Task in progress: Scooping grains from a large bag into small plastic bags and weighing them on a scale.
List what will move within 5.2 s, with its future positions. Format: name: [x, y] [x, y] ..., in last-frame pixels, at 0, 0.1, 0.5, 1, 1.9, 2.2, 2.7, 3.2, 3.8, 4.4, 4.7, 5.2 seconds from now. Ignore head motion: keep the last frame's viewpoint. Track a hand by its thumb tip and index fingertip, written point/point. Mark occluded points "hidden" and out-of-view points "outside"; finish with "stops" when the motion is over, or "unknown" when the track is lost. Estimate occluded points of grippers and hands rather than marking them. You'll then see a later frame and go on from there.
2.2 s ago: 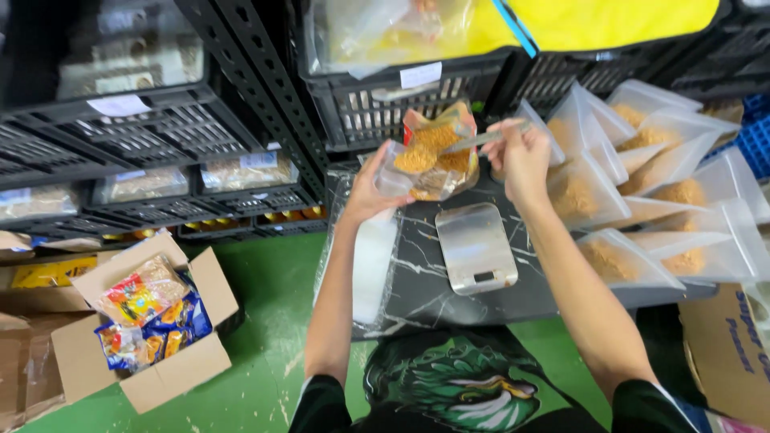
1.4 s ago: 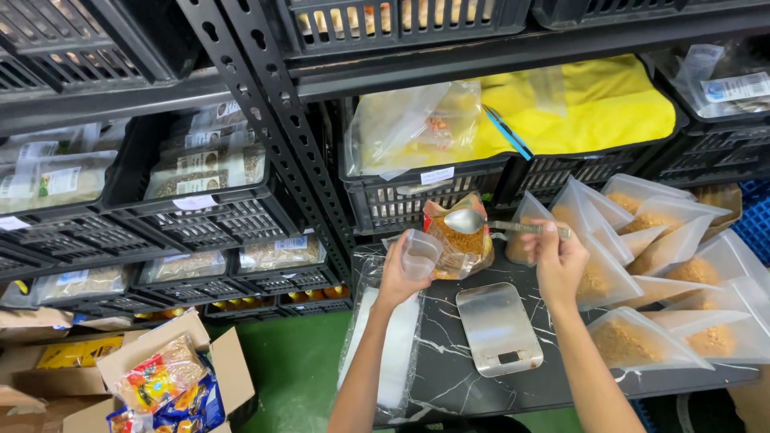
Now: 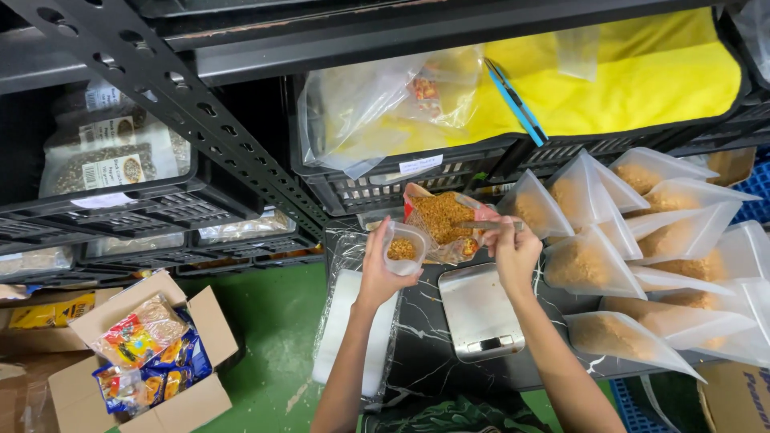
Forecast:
metal spoon: [475, 225] [478, 225] [489, 218] [499, 214] [501, 211] [481, 217] stops
clear zip pouch with grains: [404, 248] [404, 248] [402, 245] [396, 237] [386, 236] [382, 248] [495, 306] [498, 308] [496, 306] [493, 299] [494, 307] [437, 283]
left hand: [421, 274]/[388, 216] [423, 274]/[388, 216] [422, 272]/[386, 215] [415, 258]/[383, 206] [404, 263]/[368, 209] [401, 263]/[370, 222] [509, 334]/[493, 277] [512, 359]/[473, 271] [469, 337]/[457, 331] [469, 337]/[465, 339] [515, 357]/[472, 279] [463, 301]/[432, 278]
right hand: [508, 218]/[489, 226] [517, 222]/[497, 222] [540, 218]/[521, 217] [556, 212]/[536, 211] [548, 204]/[526, 204] [515, 221]/[519, 203] [484, 338]/[492, 294] [504, 353]/[515, 273] [521, 344]/[518, 286] [532, 313]/[522, 283] [497, 355]/[501, 285] [436, 343]/[442, 283]

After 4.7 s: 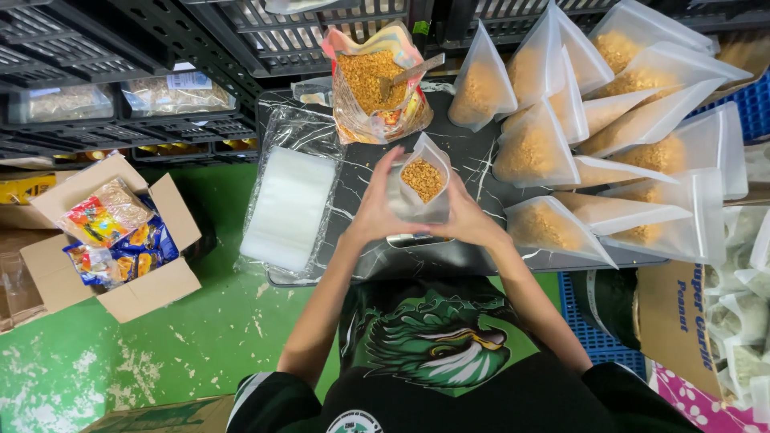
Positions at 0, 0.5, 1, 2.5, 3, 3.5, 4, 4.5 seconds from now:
clear zip pouch with grains: [421, 183] [361, 153] [333, 100] [288, 106] [292, 87] [303, 82] [410, 175] [420, 182]
left hand: [430, 232]/[396, 148] [379, 167]/[346, 140] [372, 108]/[345, 55] [370, 109]/[344, 49] [372, 102]/[354, 41] [358, 97]/[340, 25] [426, 208]/[379, 121] [422, 220]/[372, 147]
right hand: [419, 234]/[434, 162] [358, 219]/[372, 158] [302, 159]/[306, 133] [279, 140]/[278, 122] [272, 119]/[273, 99] [278, 120]/[281, 97] [400, 206]/[420, 156] [419, 228]/[457, 154]

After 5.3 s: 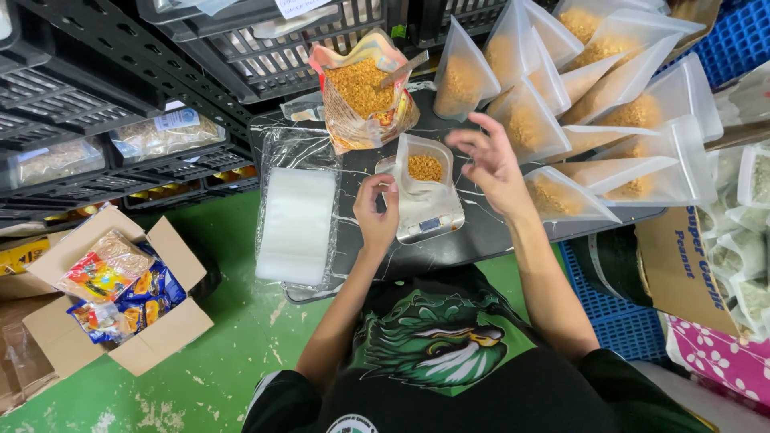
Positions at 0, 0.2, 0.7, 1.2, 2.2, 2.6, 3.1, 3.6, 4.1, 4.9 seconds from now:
metal spoon: [401, 71] [401, 71] [401, 71] [400, 72] [493, 82] [499, 136] [524, 143] [404, 60] [387, 73] [394, 86]
left hand: [391, 184]/[391, 179] [393, 180]/[392, 176] [396, 155]/[398, 134] [367, 146]/[376, 141] [384, 174]/[376, 143] [443, 214]/[386, 139] [429, 205]/[375, 142] [386, 190]/[350, 153] [377, 183]/[355, 157] [403, 143]/[414, 131]
right hand: [459, 170]/[471, 112] [460, 157]/[471, 112] [452, 152]/[434, 88] [403, 64]/[404, 51] [581, 32]/[528, 62] [558, 96]/[516, 121] [608, 124]/[555, 133] [438, 41]/[421, 46] [400, 59]/[388, 64] [459, 168]/[488, 113]

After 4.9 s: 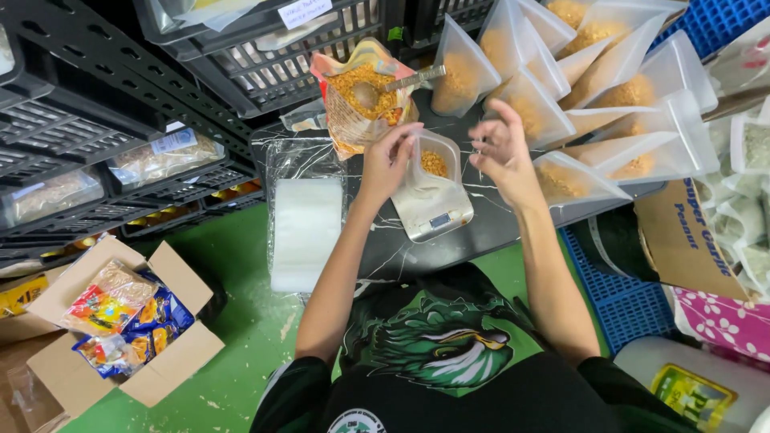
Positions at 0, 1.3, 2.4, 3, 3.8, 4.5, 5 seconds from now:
metal spoon: [399, 83] [396, 79] [519, 75] [486, 155] [391, 80] stops
clear zip pouch with grains: [431, 171] [437, 159] stops
left hand: [412, 139]/[422, 126] [389, 194]/[389, 176] [391, 191]/[395, 176] [394, 194]/[395, 181] [405, 184]/[405, 177] [423, 165]/[413, 112] [418, 150]/[425, 148]
right hand: [470, 158]/[494, 101] [426, 51]/[408, 64] [606, 29]/[569, 57] [499, 157]/[495, 166] [491, 91]/[475, 74] [460, 182]/[456, 133] [467, 147]/[461, 144]

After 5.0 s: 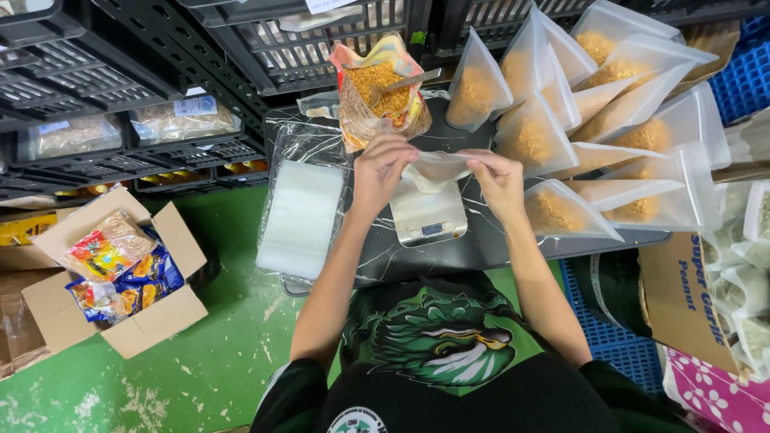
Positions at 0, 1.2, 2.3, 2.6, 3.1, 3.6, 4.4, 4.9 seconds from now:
clear zip pouch with grains: [438, 168] [425, 197] [419, 193] [417, 190] [413, 191] [487, 167] [504, 147] [504, 147]
left hand: [415, 154]/[422, 153] [425, 212]/[422, 182] [412, 196]/[410, 188] [394, 183]/[393, 176] [407, 178]/[413, 182] [475, 131]/[478, 135] [348, 202]/[338, 187] [299, 250]/[265, 246]
right hand: [467, 161]/[461, 157] [426, 213]/[429, 181] [426, 197]/[429, 183] [442, 183]/[440, 177] [416, 180]/[417, 187] [563, 220]/[562, 230] [385, 206]/[369, 208] [292, 253]/[276, 236]

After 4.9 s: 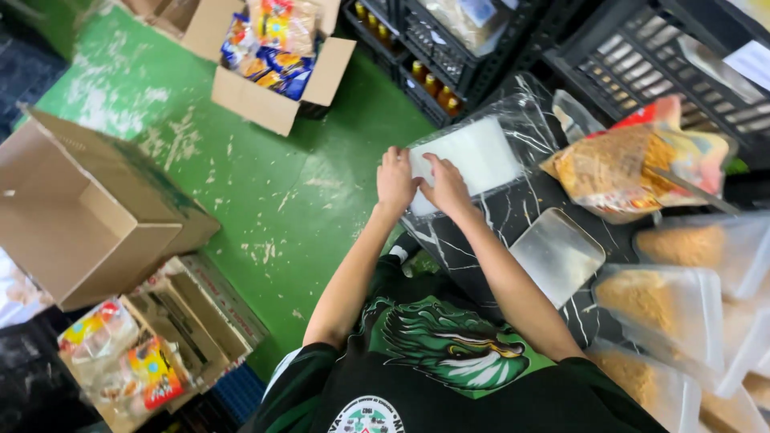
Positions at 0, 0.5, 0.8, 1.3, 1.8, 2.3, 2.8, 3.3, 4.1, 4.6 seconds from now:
empty clear zip pouch: hidden [461, 165] [455, 165] [454, 164] [448, 158] [440, 154] [419, 150] [385, 155] [385, 161] [383, 148]
left hand: [420, 183]/[406, 153] [418, 176]/[411, 147] [428, 182]/[426, 178] [440, 185]/[438, 181] [438, 190]/[436, 196] [437, 201]/[440, 199] [423, 205]/[425, 207] [398, 200]/[393, 211] [394, 199]/[389, 213] [388, 193]/[385, 197]
right hand: [420, 180]/[424, 157] [420, 188]/[429, 147] [419, 192]/[427, 157] [433, 200]/[440, 169] [439, 191]/[430, 183] [441, 190]/[435, 191] [423, 194]/[416, 193] [399, 197]/[391, 193] [401, 195]/[393, 187] [393, 197]/[379, 188]

